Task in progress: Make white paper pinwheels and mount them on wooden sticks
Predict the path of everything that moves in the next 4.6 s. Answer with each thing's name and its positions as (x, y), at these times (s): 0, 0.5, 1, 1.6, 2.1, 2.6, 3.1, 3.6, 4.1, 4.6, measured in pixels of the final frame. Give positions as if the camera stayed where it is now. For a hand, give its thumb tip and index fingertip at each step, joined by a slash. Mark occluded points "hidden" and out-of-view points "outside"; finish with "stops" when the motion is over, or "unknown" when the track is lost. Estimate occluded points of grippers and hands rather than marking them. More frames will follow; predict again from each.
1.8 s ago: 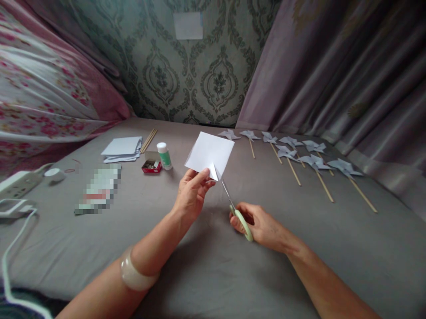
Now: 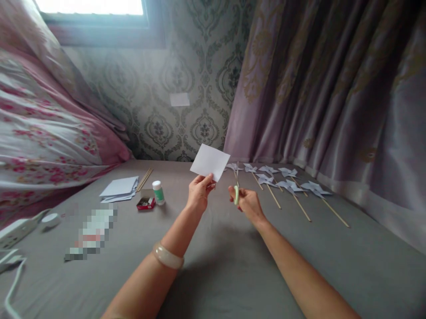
white paper square: (210, 162) (211, 160) (213, 161) (214, 161) (213, 162) (213, 161) (213, 161) (222, 165) stops
scissors with pale green handles: (237, 187) (226, 198) (227, 196) (227, 195) (227, 195) (227, 195) (228, 196) (232, 192) stops
left hand: (216, 174)/(212, 178) (217, 171)/(212, 176) (219, 172)/(214, 175) (219, 173)/(215, 175) (219, 173)/(215, 175) (219, 173)/(215, 176) (218, 173)/(215, 176) (227, 178)/(224, 179) stops
right hand: (228, 187)/(232, 198) (217, 199)/(222, 212) (220, 199)/(225, 212) (219, 200)/(227, 211) (218, 201)/(227, 211) (217, 200)/(228, 211) (218, 200)/(228, 212) (221, 197)/(230, 207) stops

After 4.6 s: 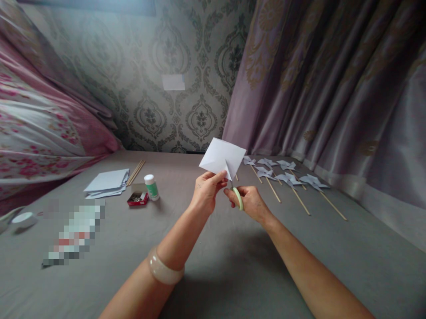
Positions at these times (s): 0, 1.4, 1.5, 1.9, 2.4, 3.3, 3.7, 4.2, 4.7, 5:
white paper square: (222, 159) (214, 156) (206, 152) (219, 162) (235, 176) (242, 166) (236, 170) (212, 147) (217, 154) (217, 156)
scissors with pale green handles: (233, 187) (230, 196) (232, 195) (259, 170) (265, 171) (270, 168) (268, 167) (239, 186) (234, 191) (234, 189)
left hand: (230, 172)/(225, 175) (220, 167)/(214, 170) (212, 164)/(206, 166) (218, 173)/(215, 170) (229, 180)/(226, 180) (239, 181)/(234, 184) (240, 182)/(232, 185) (219, 164)/(214, 167) (222, 167)/(217, 170) (223, 167)/(217, 169)
right hand: (223, 192)/(232, 203) (222, 201)/(225, 210) (225, 200)/(229, 209) (246, 175)/(250, 186) (251, 176)/(257, 182) (253, 171)/(259, 178) (252, 171)/(255, 180) (232, 187)/(230, 204) (227, 194)/(230, 208) (228, 193)/(232, 208)

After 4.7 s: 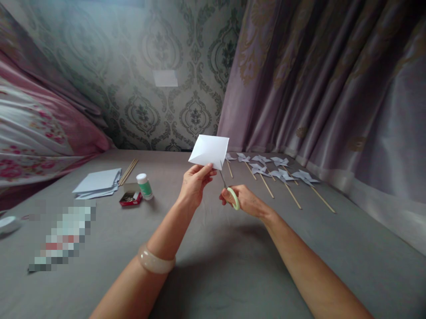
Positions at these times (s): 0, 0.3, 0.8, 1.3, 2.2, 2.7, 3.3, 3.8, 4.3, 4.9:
white paper square: (210, 152) (210, 154) (210, 152) (210, 151) (210, 151) (219, 153) stops
left hand: (215, 164)/(211, 167) (216, 165)/(211, 167) (216, 164)/(210, 167) (216, 164)/(211, 166) (216, 164)/(211, 167) (223, 168)/(220, 173) stops
right hand: (220, 191)/(224, 205) (221, 191)/(226, 205) (219, 194)/(225, 203) (217, 193)/(228, 203) (218, 192)/(228, 203) (220, 188)/(229, 198) stops

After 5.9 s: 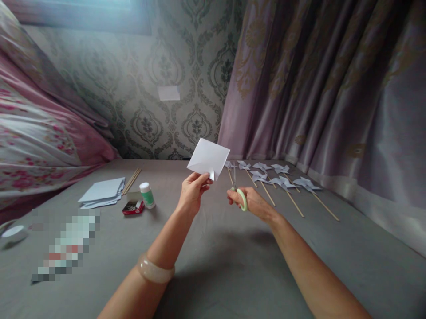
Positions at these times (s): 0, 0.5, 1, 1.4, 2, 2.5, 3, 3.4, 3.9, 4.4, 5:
white paper square: (208, 159) (208, 160) (217, 162) (218, 162) (221, 164) (222, 165) (222, 165) (222, 165) (202, 158) (226, 181) (231, 177)
scissors with pale green handles: (237, 189) (228, 196) (230, 191) (231, 190) (233, 189) (233, 188) (233, 188) (234, 189) (243, 186) (258, 177) (258, 172)
left hand: (212, 174)/(208, 176) (214, 174)/(209, 175) (221, 176)/(218, 179) (223, 177)/(221, 180) (226, 178)/(223, 181) (227, 178)/(225, 183) (226, 179)/(224, 183) (227, 179)/(225, 183) (202, 171)/(199, 175) (221, 184)/(219, 186) (219, 176)/(219, 181)
right hand: (226, 191)/(231, 202) (219, 202)/(228, 214) (220, 196)/(229, 210) (221, 196)/(232, 207) (224, 195)/(233, 207) (224, 194)/(233, 206) (224, 193)/(234, 206) (224, 193)/(234, 207) (234, 191)/(238, 201) (246, 179)/(246, 187) (244, 179)/(248, 185)

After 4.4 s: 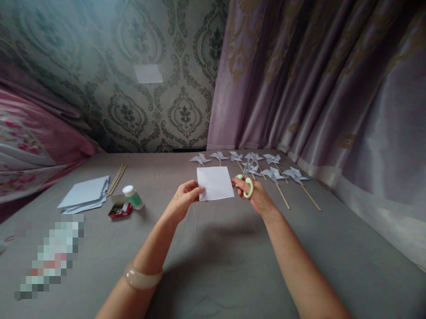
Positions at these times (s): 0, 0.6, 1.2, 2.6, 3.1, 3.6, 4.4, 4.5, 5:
white paper square: (215, 183) (220, 180) (220, 174) (199, 163) stops
scissors with pale green handles: (248, 178) (247, 174) (250, 176) (213, 200) stops
left hand: (209, 188)/(207, 189) (207, 180)/(207, 183) (222, 190)/(217, 194) (205, 179)/(201, 184) stops
right hand: (235, 181)/(235, 187) (232, 182)/(237, 187) (233, 180)/(236, 185) (205, 206)/(210, 218) (204, 206)/(212, 217) stops

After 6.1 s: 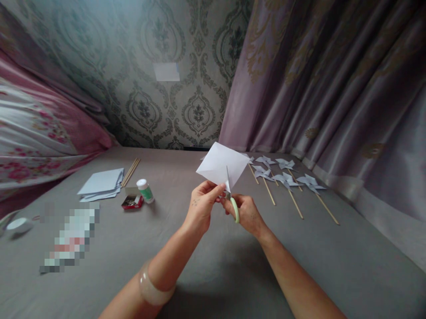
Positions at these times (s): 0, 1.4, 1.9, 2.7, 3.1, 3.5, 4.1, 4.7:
white paper square: (223, 167) (223, 167) (223, 168) (201, 156) (217, 169) (213, 196) (209, 212) (209, 212)
scissors with pale green handles: (230, 195) (230, 195) (230, 195) (243, 226) (255, 229) (260, 226) (246, 226) (231, 235)
left hand: (228, 185)/(224, 189) (227, 186)/(224, 188) (227, 186)/(223, 189) (205, 172)/(200, 177) (218, 181)/(211, 185) (204, 203)/(204, 203) (229, 221)/(224, 216) (238, 232)/(235, 248)
right hand: (218, 200)/(226, 211) (220, 201)/(228, 211) (220, 200)/(228, 211) (239, 239)/(254, 245) (255, 242)/(262, 236) (259, 238)/(267, 237) (241, 237)/(247, 241) (241, 251)/(236, 237)

